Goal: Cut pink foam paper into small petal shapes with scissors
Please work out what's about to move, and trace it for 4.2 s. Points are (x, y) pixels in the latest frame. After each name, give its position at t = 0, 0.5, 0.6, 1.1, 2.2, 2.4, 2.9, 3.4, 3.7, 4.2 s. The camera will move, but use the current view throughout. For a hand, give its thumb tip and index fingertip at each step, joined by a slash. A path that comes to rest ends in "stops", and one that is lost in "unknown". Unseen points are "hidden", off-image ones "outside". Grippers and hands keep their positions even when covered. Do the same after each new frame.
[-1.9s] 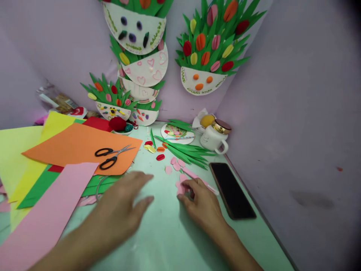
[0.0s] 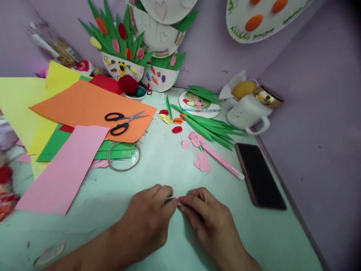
pink foam petal: (178, 200) (178, 203) (179, 203) (181, 201) (177, 202) (178, 201) (182, 206) (168, 202) (158, 197) (172, 195)
left hand: (162, 207)/(176, 207) (166, 206)/(174, 211) (169, 203)/(174, 208) (171, 198)/(171, 208) (170, 195)/(169, 195) (172, 196)/(170, 197) (177, 206)/(179, 202) (164, 200)/(167, 204) (155, 194)/(162, 200) (103, 138)/(106, 127)
right hand: (185, 205)/(177, 201) (189, 211)/(181, 204) (189, 211)/(181, 204) (190, 205)/(185, 207) (186, 200)/(191, 197) (186, 200)/(190, 199) (197, 204)/(189, 199) (164, 208)/(169, 208) (157, 206)/(161, 200) (175, 198)/(173, 189)

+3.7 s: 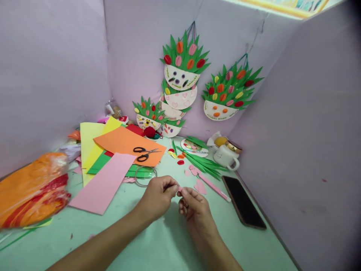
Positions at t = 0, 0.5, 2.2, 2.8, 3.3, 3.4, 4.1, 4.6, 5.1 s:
black-handled scissors: (146, 153) (146, 153) hidden (175, 187) (188, 203) stops
pink foam petal: (180, 190) (187, 190) (198, 190) (189, 197) (201, 188) (200, 187) (202, 185) stops
left hand: (178, 187)/(181, 195) (143, 159)/(141, 154) unknown
right hand: (181, 190)/(181, 193) (190, 188)/(187, 190) (198, 188)/(199, 186) (186, 196)/(191, 193) (204, 187)/(209, 184) (203, 187)/(208, 184) stops

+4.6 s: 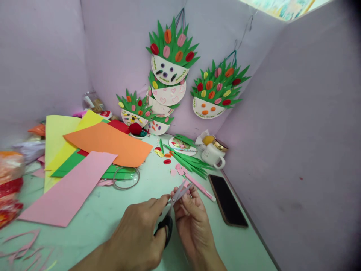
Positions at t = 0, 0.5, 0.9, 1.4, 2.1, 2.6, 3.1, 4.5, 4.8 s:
black-handled scissors: (170, 205) (171, 205) (170, 205) (154, 187) (158, 193) (160, 194) (167, 208) (165, 203) (163, 203)
pink foam petal: (184, 186) (185, 186) (185, 186) (172, 198) (166, 200) (175, 196) (182, 189) (183, 187) (185, 189)
left hand: (161, 225)/(173, 199) (161, 225)/(173, 205) (160, 225)/(173, 201) (159, 200)/(160, 181) (163, 205)/(162, 187) (159, 207)/(163, 193) (159, 224)/(171, 198) (151, 218)/(165, 212) (145, 216)/(164, 204)
right hand: (183, 192)/(190, 187) (183, 193)/(190, 187) (184, 192)/(191, 187) (166, 199)/(179, 189) (166, 200)/(175, 188) (176, 193)/(185, 188) (183, 190)/(191, 185) (182, 190)/(192, 185) (181, 192)/(194, 185)

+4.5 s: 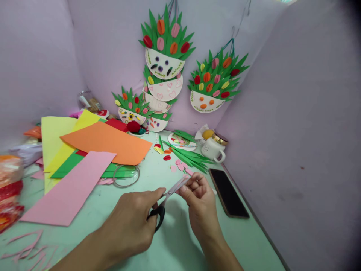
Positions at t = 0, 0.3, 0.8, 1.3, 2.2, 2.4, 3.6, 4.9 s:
black-handled scissors: (165, 199) (163, 198) (161, 199) (160, 197) (148, 181) (147, 185) stops
pink foam petal: (183, 182) (185, 183) (185, 186) (183, 187) (174, 204) stops
pink foam petal: hidden hidden hidden hidden hidden hidden (198, 190) (176, 227)
left hand: (152, 214)/(165, 207) (146, 212)/(164, 200) (140, 210)/(157, 206) (142, 208)/(153, 211) (141, 191)/(148, 180) (139, 193)/(146, 181) (169, 218)/(177, 214) (167, 230)/(174, 233)
right hand: (181, 185)/(192, 180) (181, 187)/(193, 180) (179, 190)/(191, 181) (177, 190)/(191, 182) (205, 179)/(202, 180) (193, 183)/(190, 179) (198, 193)/(194, 192) (187, 234)/(176, 227)

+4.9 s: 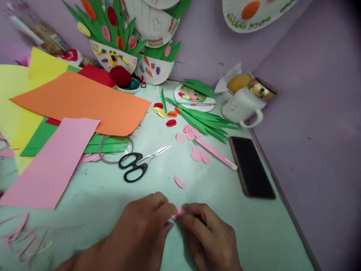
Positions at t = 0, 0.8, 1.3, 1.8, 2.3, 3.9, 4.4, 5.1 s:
pink foam petal: (178, 213) (179, 210) (178, 209) (179, 209) (180, 209) hidden (180, 213) (160, 196)
left hand: (166, 218)/(175, 220) (170, 209)/(174, 217) (169, 205)/(170, 218) (167, 204)/(165, 210) (166, 196)/(163, 208) unknown
right hand: (191, 223)/(178, 214) (191, 215)/(183, 211) (187, 208)/(184, 214) (188, 205)/(190, 213) (252, 165)/(274, 158) (200, 205)/(190, 199) (198, 201)/(190, 195) (159, 202)/(159, 201)

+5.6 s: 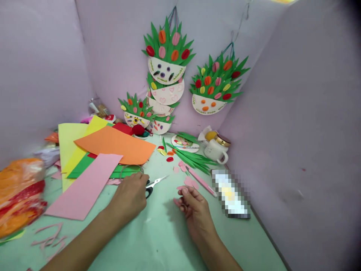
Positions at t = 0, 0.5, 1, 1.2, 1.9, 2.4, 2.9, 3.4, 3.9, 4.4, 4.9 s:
black-handled scissors: (152, 184) (158, 178) (176, 209) (167, 193) (178, 240) (162, 193) (164, 195) (165, 192) (175, 209) stops
pink foam petal: (183, 189) (187, 190) (187, 188) (184, 195) (172, 200) (164, 204) (164, 205) (170, 202) (186, 190) stops
left hand: (144, 187)/(148, 185) (154, 186)/(153, 177) (171, 223)/(178, 208) (164, 203)/(169, 188) (155, 240)/(184, 236) (167, 209)/(166, 191) (166, 209)/(168, 193) (166, 203)/(168, 189) (173, 221)/(176, 221) (170, 224)/(178, 215) (169, 222)/(177, 216)
right hand: (182, 187)/(181, 189) (186, 190)/(192, 186) (189, 190)/(196, 187) (180, 198)/(185, 189) (176, 251)/(169, 247) (163, 212)/(163, 206) (162, 206)/(164, 208) (166, 201)/(167, 205) (191, 188)/(190, 190) (190, 190)/(189, 190) (189, 191)/(189, 191)

